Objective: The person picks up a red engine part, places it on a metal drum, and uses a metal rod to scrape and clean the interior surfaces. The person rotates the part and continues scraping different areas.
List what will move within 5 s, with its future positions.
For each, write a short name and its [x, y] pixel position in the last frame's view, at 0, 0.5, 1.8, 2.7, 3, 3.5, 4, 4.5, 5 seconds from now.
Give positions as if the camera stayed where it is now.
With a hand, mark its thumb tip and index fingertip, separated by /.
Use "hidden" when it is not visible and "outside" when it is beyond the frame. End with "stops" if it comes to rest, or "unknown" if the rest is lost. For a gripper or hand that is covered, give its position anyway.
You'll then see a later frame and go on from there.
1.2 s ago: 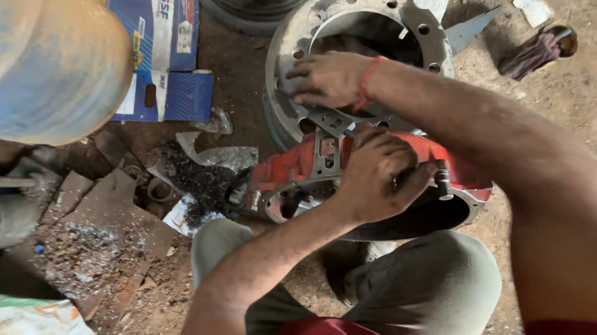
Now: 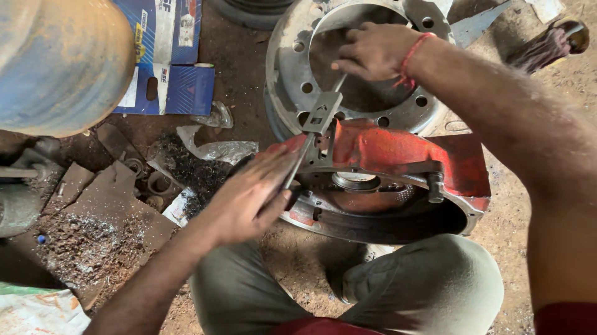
left hand: [286, 193]/[293, 149] [284, 181]/[321, 131] [275, 132]/[269, 117] [385, 92]/[389, 85] [333, 72]/[320, 74] [291, 110]/[288, 97] [317, 179]/[331, 147] [335, 140]/[340, 103] [362, 117]/[328, 106]
right hand: [340, 70]/[346, 62] [377, 154]/[378, 136] [403, 142]/[429, 103] [458, 138]/[461, 132] [473, 134]/[466, 130] [474, 132]/[466, 125] [465, 130]/[462, 126] stops

